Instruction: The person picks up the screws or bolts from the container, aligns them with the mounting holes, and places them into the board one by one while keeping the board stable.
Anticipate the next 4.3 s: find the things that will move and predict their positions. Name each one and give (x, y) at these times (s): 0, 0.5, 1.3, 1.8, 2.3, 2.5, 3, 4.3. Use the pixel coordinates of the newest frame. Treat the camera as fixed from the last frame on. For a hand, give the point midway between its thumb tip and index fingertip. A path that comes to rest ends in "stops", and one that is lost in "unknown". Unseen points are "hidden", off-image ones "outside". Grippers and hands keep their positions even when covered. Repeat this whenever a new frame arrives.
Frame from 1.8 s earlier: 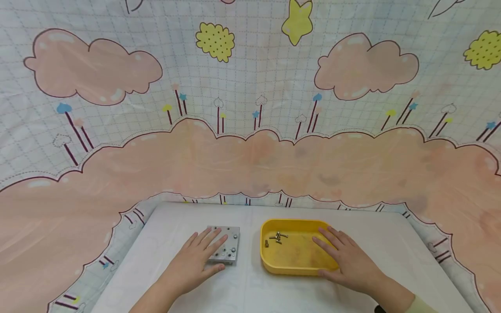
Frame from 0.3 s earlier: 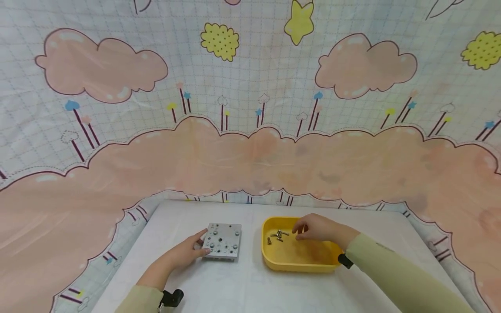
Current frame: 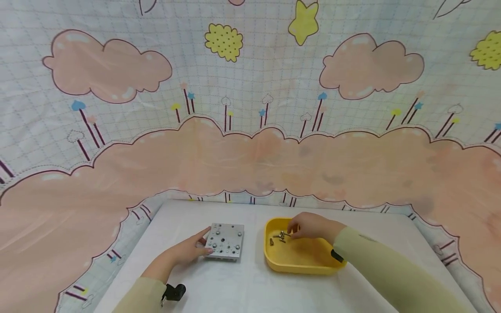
small metal screw: (282, 241) (281, 239) (280, 239) (280, 238) (281, 233) (279, 231) (266, 226) (223, 223)
right hand: (284, 237) (278, 240) (275, 243) (275, 242) (275, 233) (272, 228) (260, 222) (218, 220)

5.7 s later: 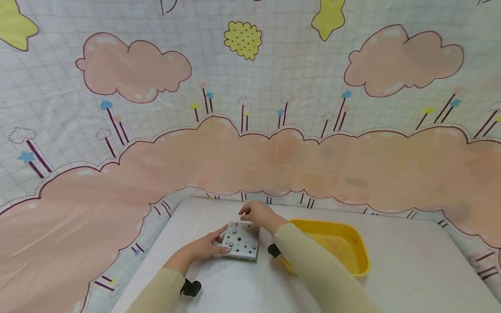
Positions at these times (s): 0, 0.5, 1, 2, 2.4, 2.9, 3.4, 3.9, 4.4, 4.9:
small metal screw: (305, 237) (305, 237) (305, 237) (305, 237) (305, 236) (306, 237) (306, 240) (306, 237) (303, 230) (290, 222)
right hand: (235, 217) (256, 210) (290, 223) (301, 238) (301, 239) (303, 240) (304, 241) (300, 238) (297, 228) (284, 220)

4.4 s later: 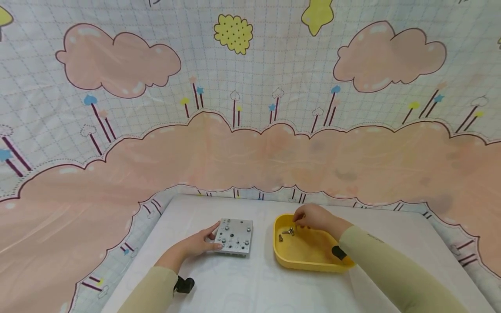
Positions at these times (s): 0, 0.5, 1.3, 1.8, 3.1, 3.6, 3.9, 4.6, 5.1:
small metal screw: (295, 225) (282, 217) (248, 217) (241, 220) stops
right hand: (289, 223) (276, 216) (242, 214) (235, 215) (236, 215) (249, 212) (268, 217) (287, 228) (287, 232)

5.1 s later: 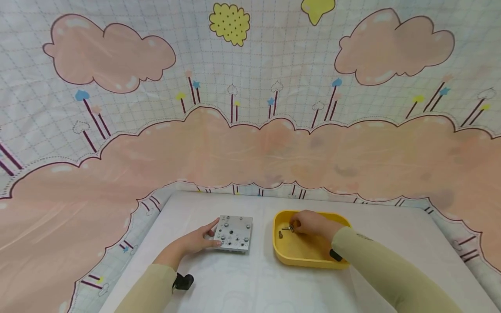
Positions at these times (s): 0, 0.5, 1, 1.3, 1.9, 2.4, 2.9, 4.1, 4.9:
small metal screw: (291, 227) (295, 231) (297, 233) (294, 230) (283, 217) (265, 212) (239, 213) (221, 218) (221, 219)
right hand: (287, 229) (290, 233) (291, 233) (290, 231) (277, 217) (259, 211) (233, 210) (218, 218) (216, 220)

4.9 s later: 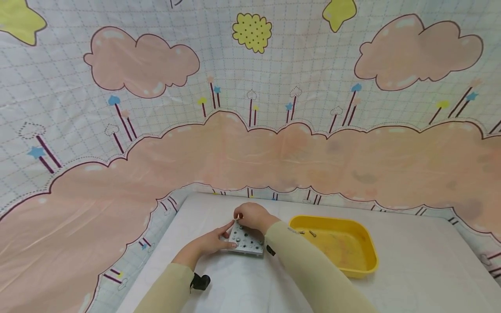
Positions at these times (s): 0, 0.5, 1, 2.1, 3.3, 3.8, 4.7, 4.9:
small metal screw: (312, 233) hidden hidden (312, 232) (312, 235) (310, 229) (267, 218) (256, 219)
right hand: (232, 221) (238, 213) (253, 208) (306, 232) (307, 236) (303, 227) (260, 215) (248, 217)

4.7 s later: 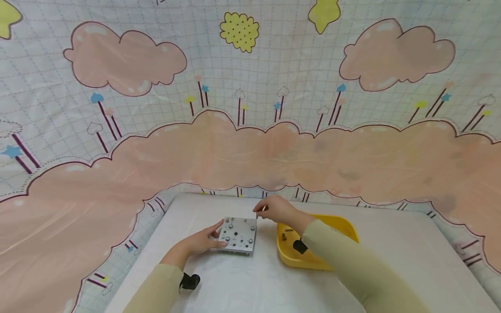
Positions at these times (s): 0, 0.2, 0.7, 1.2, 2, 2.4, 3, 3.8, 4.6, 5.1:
small metal screw: (257, 217) (245, 218) (226, 225) (222, 228) (223, 229) (222, 229) (224, 230) stops
right hand: (250, 214) (238, 217) (220, 224) (218, 227) (217, 228) (218, 231) (221, 227) (279, 218) (287, 230) (284, 232)

